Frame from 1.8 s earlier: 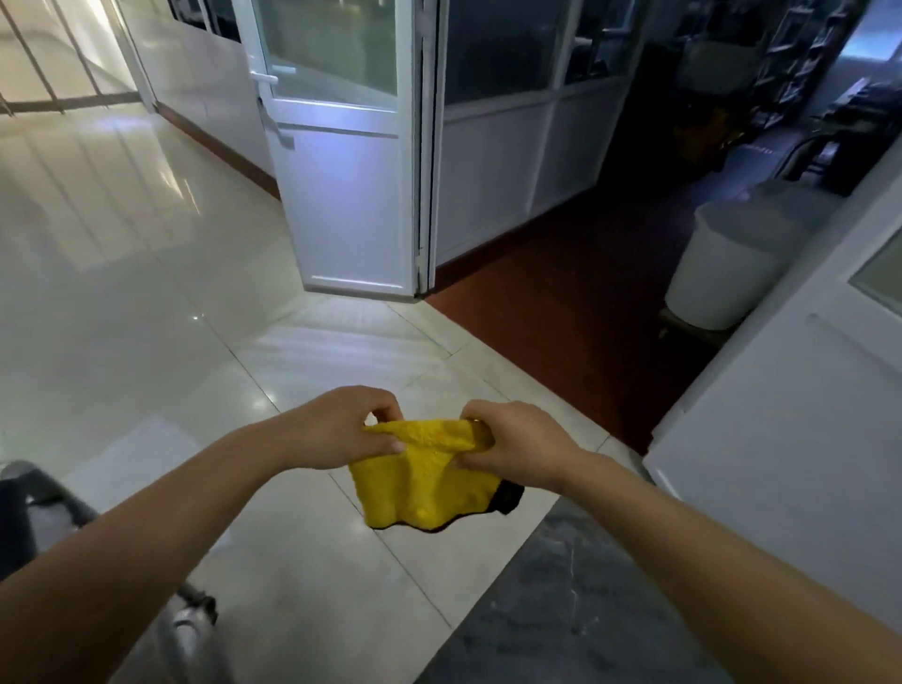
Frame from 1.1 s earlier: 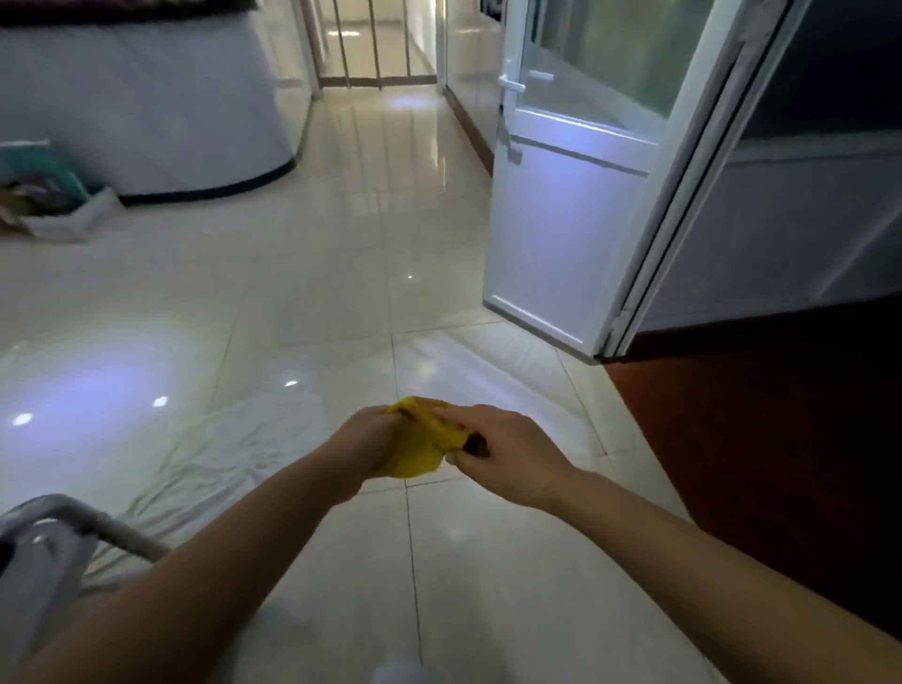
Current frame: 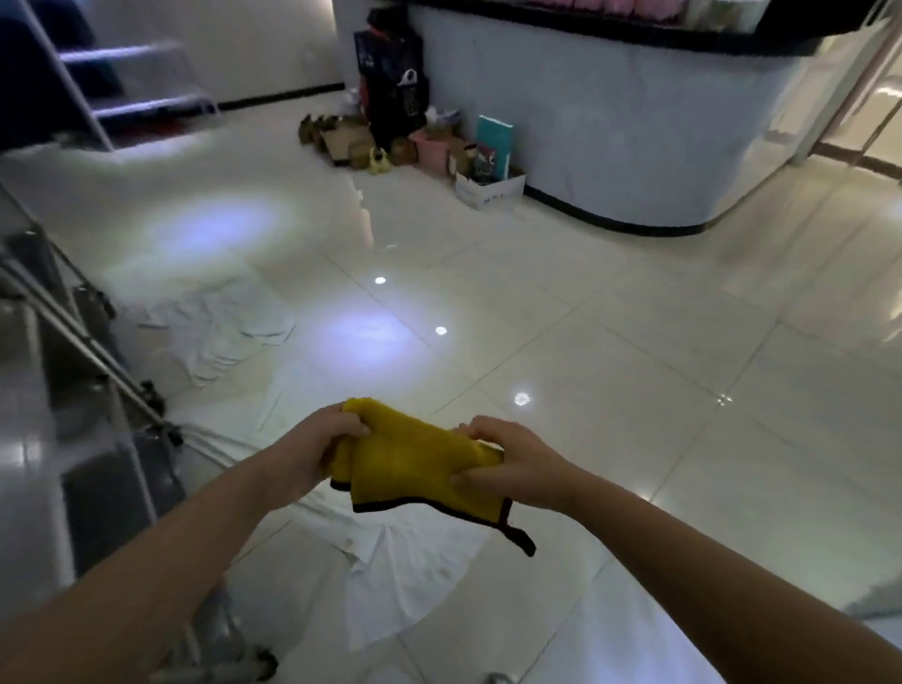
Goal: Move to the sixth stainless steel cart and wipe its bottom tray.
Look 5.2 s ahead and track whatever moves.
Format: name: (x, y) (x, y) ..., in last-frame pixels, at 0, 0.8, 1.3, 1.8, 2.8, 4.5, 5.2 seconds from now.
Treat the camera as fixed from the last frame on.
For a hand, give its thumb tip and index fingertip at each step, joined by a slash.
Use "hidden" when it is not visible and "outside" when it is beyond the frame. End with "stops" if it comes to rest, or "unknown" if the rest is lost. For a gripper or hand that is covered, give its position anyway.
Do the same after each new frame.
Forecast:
yellow cloth with black trim: (419, 463) (155, 362) (146, 322) (144, 367) (172, 499) (97, 503) (104, 541)
left hand: (370, 435)/(384, 424) (110, 356)/(99, 368) (125, 376)/(124, 392) (165, 442)/(146, 473) (213, 542)/(196, 569) (177, 536)/(175, 587) (176, 538)/(172, 584)
right hand: (452, 480)/(456, 455) (171, 352)/(180, 346) (152, 315)/(135, 320) (149, 353)/(129, 363) (191, 498)/(177, 504) (104, 509)/(86, 516) (109, 543)/(78, 552)

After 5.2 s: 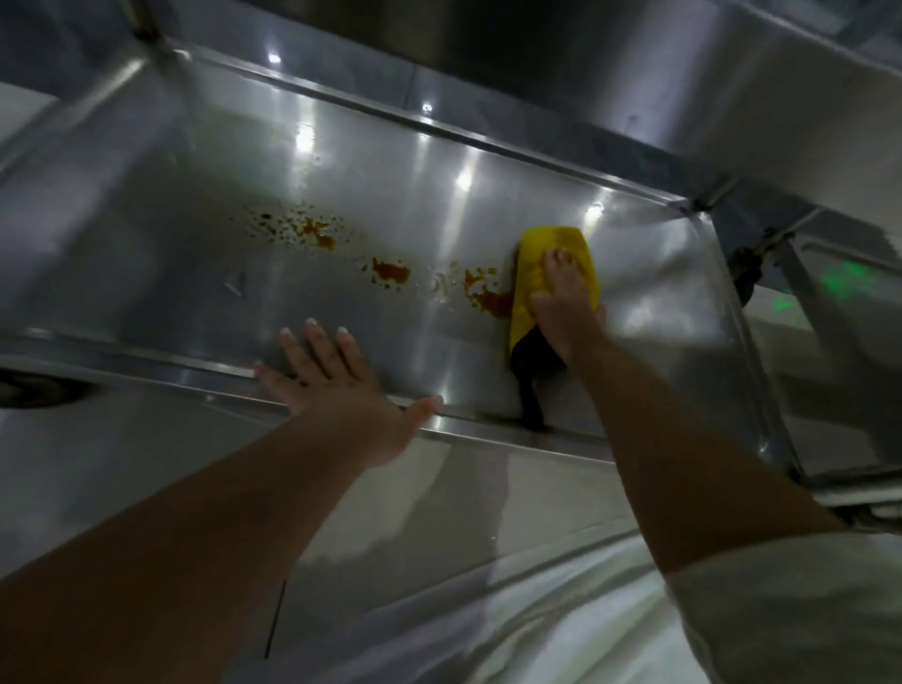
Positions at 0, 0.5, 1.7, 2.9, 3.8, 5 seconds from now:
yellow cloth with black trim: (547, 289) (499, 353) (355, 312) (304, 234) (246, 191) (241, 261)
left hand: (434, 382)/(328, 322) (433, 384)/(328, 319) (226, 367)/(127, 279) (228, 365)/(121, 273) (130, 334)/(23, 239) (137, 345)/(45, 251)
right hand: (535, 292)/(551, 247) (474, 375)/(499, 317) (324, 342)/(347, 269) (263, 251)/(300, 194) (212, 207)/(231, 149) (213, 287)/(228, 222)

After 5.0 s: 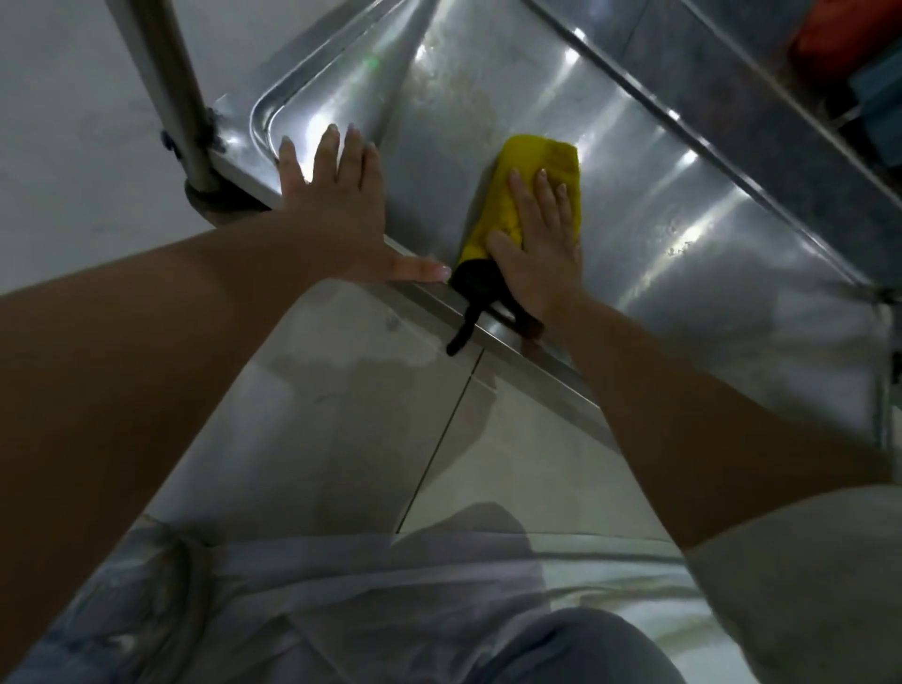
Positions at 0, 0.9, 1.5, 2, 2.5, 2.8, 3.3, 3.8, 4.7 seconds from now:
yellow cloth with black trim: (519, 212) (511, 166) (467, 103) (519, 97) (442, 228) (372, 173) (356, 54) (444, 243) (653, 349)
left hand: (450, 266)/(366, 140) (447, 300)/(368, 171) (407, 261)/(335, 140) (404, 297)/(322, 160) (404, 293)/(256, 157) (387, 294)/(258, 155) (386, 279)/(246, 124) (376, 301)/(269, 128) (580, 355)/(569, 289)
right hand: (492, 228)/(517, 170) (461, 163)/(506, 125) (425, 108)/(455, 63) (493, 99)/(504, 71) (445, 283)/(427, 196) (358, 216)/(332, 128) (323, 74)/(317, 12) (440, 293)/(416, 205) (595, 370)/(623, 320)

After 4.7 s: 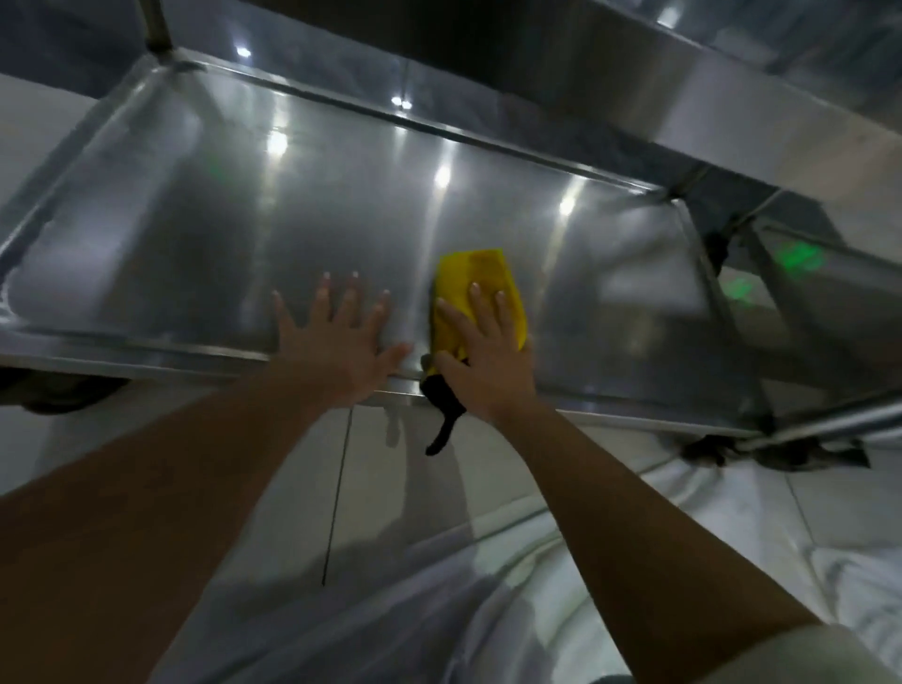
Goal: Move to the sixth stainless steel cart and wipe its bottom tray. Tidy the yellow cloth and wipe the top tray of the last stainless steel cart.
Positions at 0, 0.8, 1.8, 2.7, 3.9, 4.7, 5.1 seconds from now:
yellow cloth with black trim: (472, 310) (666, 362) hidden hidden hidden hidden hidden
left hand: (410, 342)/(386, 290) (478, 351)/(399, 282) unknown
right hand: (431, 349)/(439, 297) (626, 382)/(640, 344) unknown

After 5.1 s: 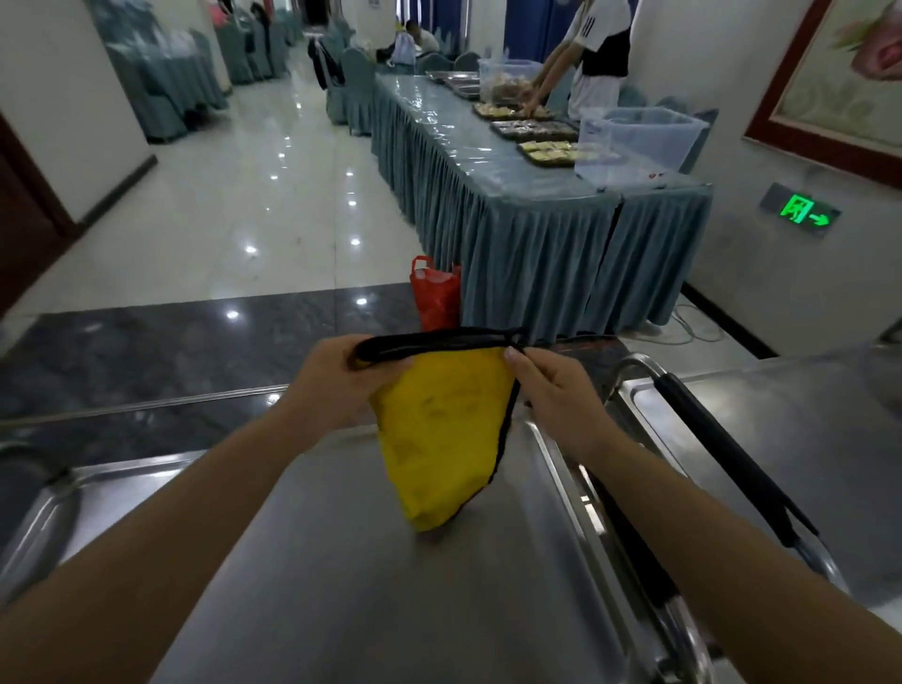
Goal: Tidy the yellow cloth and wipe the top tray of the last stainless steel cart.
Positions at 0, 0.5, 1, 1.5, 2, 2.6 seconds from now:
yellow cloth with black trim: (443, 423) (463, 546) (463, 552) (467, 555) (481, 550) (630, 545)
left hand: (406, 363)/(406, 353) (424, 550)/(433, 534) (442, 508)/(437, 495) (449, 582)/(426, 574) (440, 551)/(429, 541) (601, 516)/(578, 503)
right hand: (508, 351)/(523, 388) (510, 536)/(528, 559) (498, 496)/(497, 509) (462, 506)/(466, 477) (504, 505)/(512, 501) (683, 522)/(680, 501)

